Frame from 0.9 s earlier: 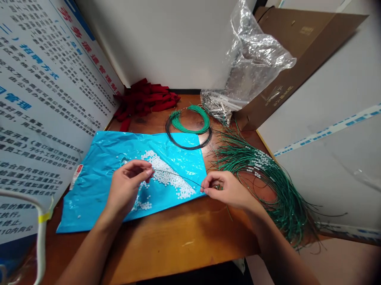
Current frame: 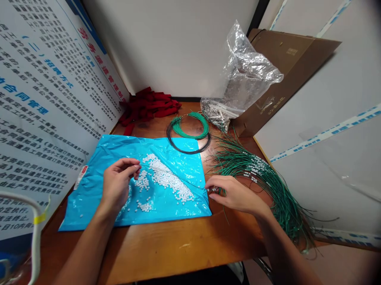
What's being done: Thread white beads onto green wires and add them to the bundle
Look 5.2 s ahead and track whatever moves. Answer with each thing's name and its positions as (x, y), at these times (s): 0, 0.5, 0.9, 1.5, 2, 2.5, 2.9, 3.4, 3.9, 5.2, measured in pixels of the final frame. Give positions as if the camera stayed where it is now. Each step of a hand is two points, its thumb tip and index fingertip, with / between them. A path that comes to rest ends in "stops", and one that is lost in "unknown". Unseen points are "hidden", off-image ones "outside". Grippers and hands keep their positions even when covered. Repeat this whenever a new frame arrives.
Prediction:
green wire with white beads: (207, 188) (211, 190) (215, 187) (257, 193) (251, 208) (253, 214) (256, 217) (251, 216) (254, 218) (262, 177)
left hand: (141, 165)/(139, 163) (139, 165)/(136, 163) (135, 163)/(132, 161) (150, 174)/(148, 173) (207, 198)/(218, 179) (238, 210)/(248, 213) (253, 221)/(256, 225) (252, 219)/(261, 223) (246, 219)/(246, 224) (253, 169)/(252, 177)
right hand: (211, 194)/(207, 193) (213, 192)/(210, 193) (219, 187)/(212, 188) (264, 210)/(256, 197) (258, 215)/(252, 216) (259, 220)/(253, 223) (264, 222)/(255, 221) (258, 222)/(254, 229) (266, 226)/(259, 230) (286, 178)/(284, 184)

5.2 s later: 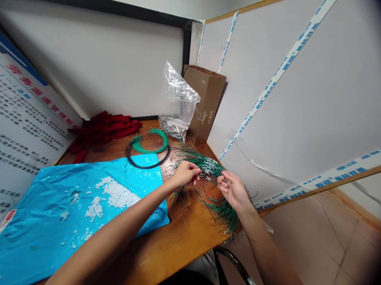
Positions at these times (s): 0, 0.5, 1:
left hand: (200, 171)/(201, 179) (197, 170)/(195, 172) (171, 190)/(171, 191)
right hand: (223, 172)/(224, 178) (221, 171)/(222, 173) (180, 163)/(180, 165)

